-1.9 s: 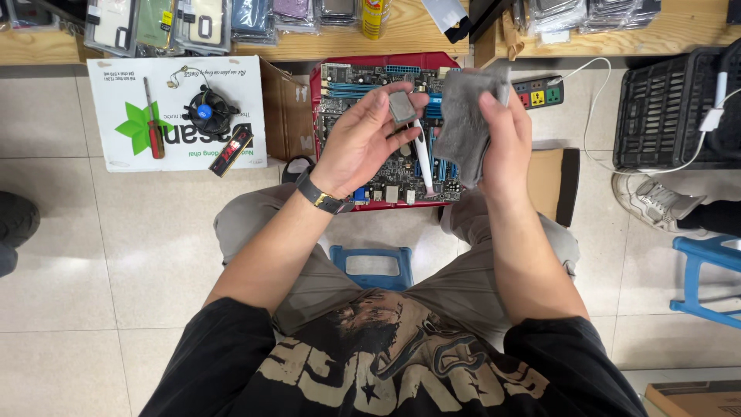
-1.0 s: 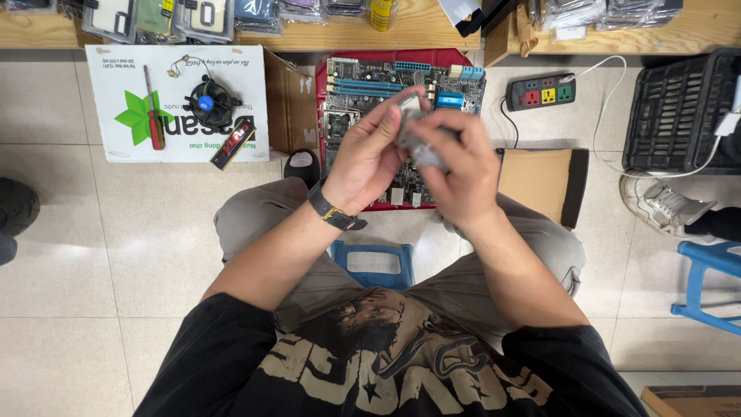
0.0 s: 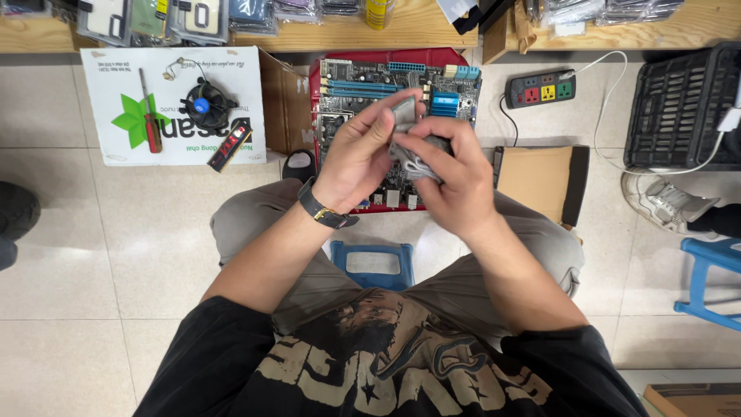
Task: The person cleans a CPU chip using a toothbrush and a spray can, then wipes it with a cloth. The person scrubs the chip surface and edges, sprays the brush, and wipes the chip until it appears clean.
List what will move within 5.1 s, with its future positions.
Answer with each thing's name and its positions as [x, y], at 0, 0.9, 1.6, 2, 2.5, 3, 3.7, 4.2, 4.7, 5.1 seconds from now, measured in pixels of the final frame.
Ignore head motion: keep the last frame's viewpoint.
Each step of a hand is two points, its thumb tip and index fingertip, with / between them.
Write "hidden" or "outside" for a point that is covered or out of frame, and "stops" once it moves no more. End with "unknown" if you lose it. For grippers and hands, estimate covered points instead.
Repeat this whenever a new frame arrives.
square CPU chip: [403, 112] [412, 112] [411, 132] [403, 122] [412, 122] [414, 120] [397, 107] [410, 113] [416, 119] [419, 124]
gray cleaning cloth: [418, 155] [428, 142] [438, 149] [453, 132] [430, 148] [435, 144] [424, 157] [429, 144] [433, 150] [441, 147]
left hand: [386, 111]/[409, 89] [405, 118]/[424, 95] [403, 129]/[422, 122] [393, 118]/[416, 102] [398, 124]/[417, 111] [404, 124]/[423, 110] [383, 106]/[406, 85] [396, 122]/[420, 94] [400, 126]/[423, 100] [411, 134]/[429, 107]
right hand: [412, 151]/[400, 133] [421, 134]/[418, 114] [429, 139]/[424, 124] [446, 128]/[444, 110] [419, 144]/[414, 130] [421, 139]/[417, 124] [411, 155]/[408, 141] [422, 138]/[421, 124] [424, 141]/[421, 126] [439, 139]/[429, 123]

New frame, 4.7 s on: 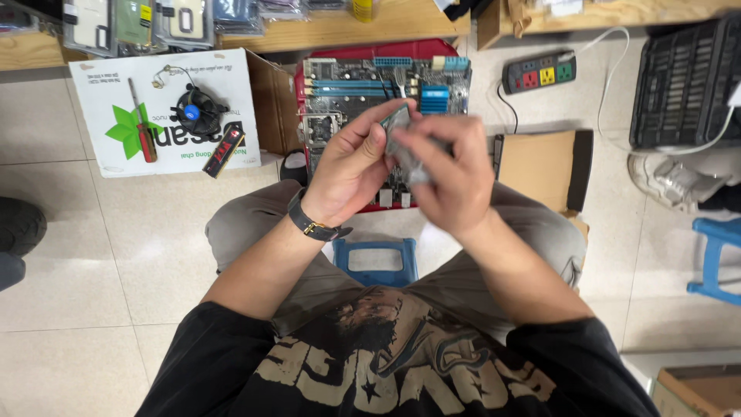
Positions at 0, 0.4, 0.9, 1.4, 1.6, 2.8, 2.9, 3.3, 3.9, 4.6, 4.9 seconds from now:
gray cleaning cloth: [413, 153] [421, 149] [422, 141] [423, 137] [430, 136] [433, 148] [433, 145] [434, 146] [434, 141] [419, 148] [442, 131]
left hand: [380, 129]/[402, 100] [391, 137]/[408, 107] [382, 126]/[403, 102] [366, 114]/[382, 111] [385, 123]/[395, 112] [386, 128]/[390, 117] [385, 128]/[388, 117] [393, 134]/[399, 122] [391, 132]/[394, 120] [398, 131]/[410, 96] [402, 139]/[413, 95]
right hand: [404, 144]/[398, 129] [419, 140]/[406, 125] [418, 134]/[408, 115] [410, 134]/[416, 107] [410, 127]/[419, 100] [424, 116]/[424, 121] [419, 123]/[422, 117] [423, 135]/[421, 124] [413, 137]/[414, 126] [402, 135]/[406, 122] [421, 120]/[428, 103]

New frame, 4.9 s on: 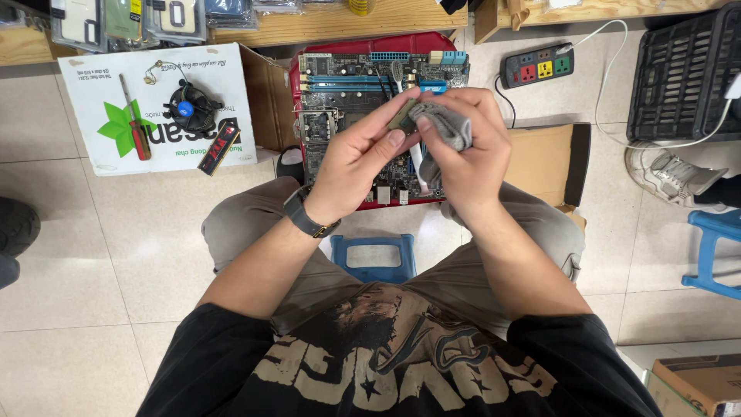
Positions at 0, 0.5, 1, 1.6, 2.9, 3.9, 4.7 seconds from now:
square CPU chip: [402, 116] [407, 127] [413, 134] [406, 128] [397, 116] [403, 133] [400, 133]
gray cleaning cloth: [443, 127] [440, 142] [455, 127] [440, 140] [439, 138] [452, 151] [439, 156]
left hand: [403, 135]/[414, 90] [408, 143]/[415, 100] [414, 153]/[419, 113] [413, 146]/[418, 112] [396, 132]/[403, 93] [397, 146]/[411, 107] [402, 160]/[412, 108]
right hand: [422, 115]/[429, 98] [415, 135]/[426, 113] [425, 125]/[433, 107] [415, 129]/[419, 111] [417, 133]/[420, 114] [425, 161]/[429, 138] [419, 157]/[421, 140]

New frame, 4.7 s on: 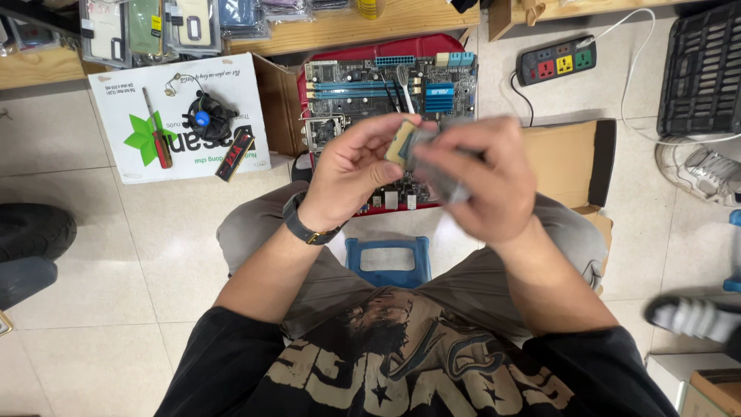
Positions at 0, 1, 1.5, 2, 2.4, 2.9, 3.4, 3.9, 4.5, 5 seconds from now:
gray cleaning cloth: [441, 166] [451, 159] [438, 153] [448, 145] [443, 148] [445, 162] [440, 171] [439, 163] [437, 158] [438, 166]
left hand: [404, 170]/[413, 118] [412, 155]/[410, 113] [406, 150]/[405, 107] [416, 158]/[410, 106] [413, 164]/[411, 116] [417, 166]/[416, 116] [414, 163]/[414, 115] [412, 163]/[410, 116] [414, 165]/[416, 117] [417, 173]/[416, 123]
right hand: [421, 167]/[422, 150] [427, 151]/[431, 131] [413, 141]/[413, 122] [420, 141]/[428, 119] [423, 145]/[430, 127] [419, 164]/[421, 145] [416, 177]/[414, 156] [417, 162]/[416, 142] [419, 163]/[416, 143] [418, 175]/[414, 161]

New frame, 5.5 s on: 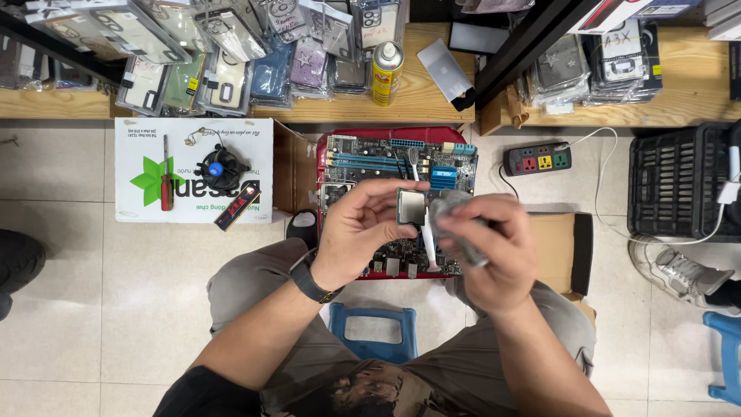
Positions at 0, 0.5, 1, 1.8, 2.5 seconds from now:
left hand: [420, 233]/[414, 184] [414, 225]/[407, 175] [406, 228]/[404, 185] [418, 226]/[424, 205] [412, 223]/[419, 207]
right hand: [438, 233]/[437, 219] [420, 231]/[421, 225] [438, 219]/[442, 206] [440, 226]/[445, 209] [433, 230]/[435, 212]

